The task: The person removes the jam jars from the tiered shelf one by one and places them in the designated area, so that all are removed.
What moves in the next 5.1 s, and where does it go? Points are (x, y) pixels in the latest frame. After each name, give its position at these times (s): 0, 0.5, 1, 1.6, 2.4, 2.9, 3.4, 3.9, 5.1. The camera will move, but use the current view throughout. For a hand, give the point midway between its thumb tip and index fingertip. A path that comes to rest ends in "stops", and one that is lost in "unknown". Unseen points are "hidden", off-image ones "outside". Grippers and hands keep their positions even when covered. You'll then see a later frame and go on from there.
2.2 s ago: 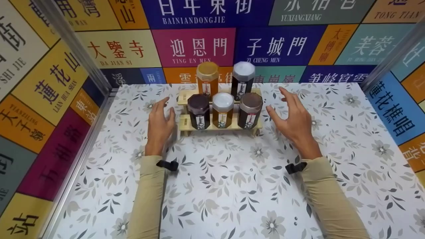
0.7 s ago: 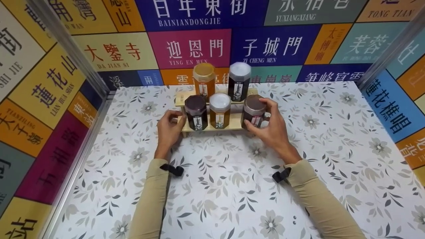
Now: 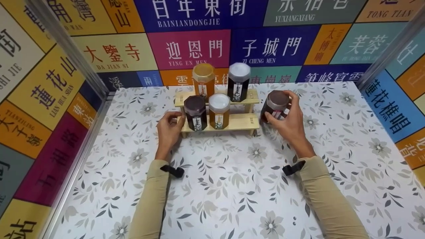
dark red jam jar with brown lid: (274, 108) (270, 107) (268, 98) stops
amber jam jar with white lid: (219, 112) (219, 112) (219, 112) (219, 112) (219, 112) (223, 114) (241, 117) (265, 113) (288, 99)
right hand: (278, 100) (275, 102) (272, 93) (280, 88) (220, 106) (224, 108) (244, 112) (269, 107) (294, 94)

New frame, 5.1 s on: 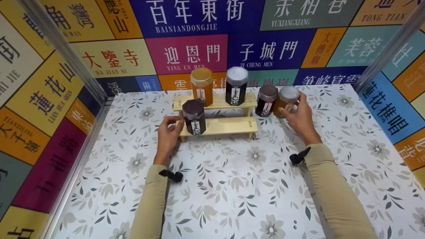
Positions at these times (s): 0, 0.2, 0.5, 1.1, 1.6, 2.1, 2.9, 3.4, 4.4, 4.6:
dark purple jam jar with dark lid: (194, 117) (194, 117) (194, 117) (194, 117) (195, 117) (202, 120) (262, 118) (281, 120) (305, 102) (304, 101)
right hand: (292, 97) (292, 96) (294, 94) (235, 109) (196, 116) (204, 116) (265, 112) (285, 112) (311, 93) (311, 92)

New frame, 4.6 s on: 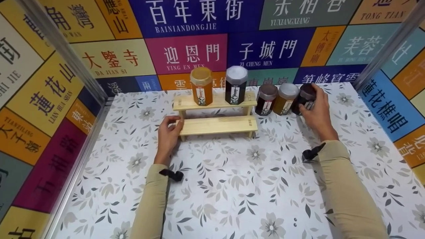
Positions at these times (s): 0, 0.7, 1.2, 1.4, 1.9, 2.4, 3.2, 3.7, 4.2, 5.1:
black jam jar with white lid: (235, 85) (235, 85) (236, 85) (236, 87) (243, 94) (263, 99) (280, 116) stops
right hand: (310, 91) (275, 81) (238, 81) (236, 83) (244, 89) (266, 94) (281, 107) (281, 104) (279, 102) (211, 84)

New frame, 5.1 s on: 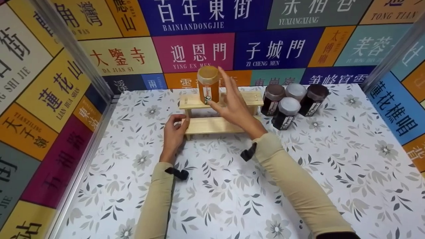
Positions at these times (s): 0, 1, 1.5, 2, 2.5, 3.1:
orange jam jar with yellow lid: (209, 85) (225, 99) (254, 104) (308, 95) (317, 108) (307, 115)
right hand: (217, 83) (226, 92) (260, 96) (315, 88) (325, 99) (314, 106)

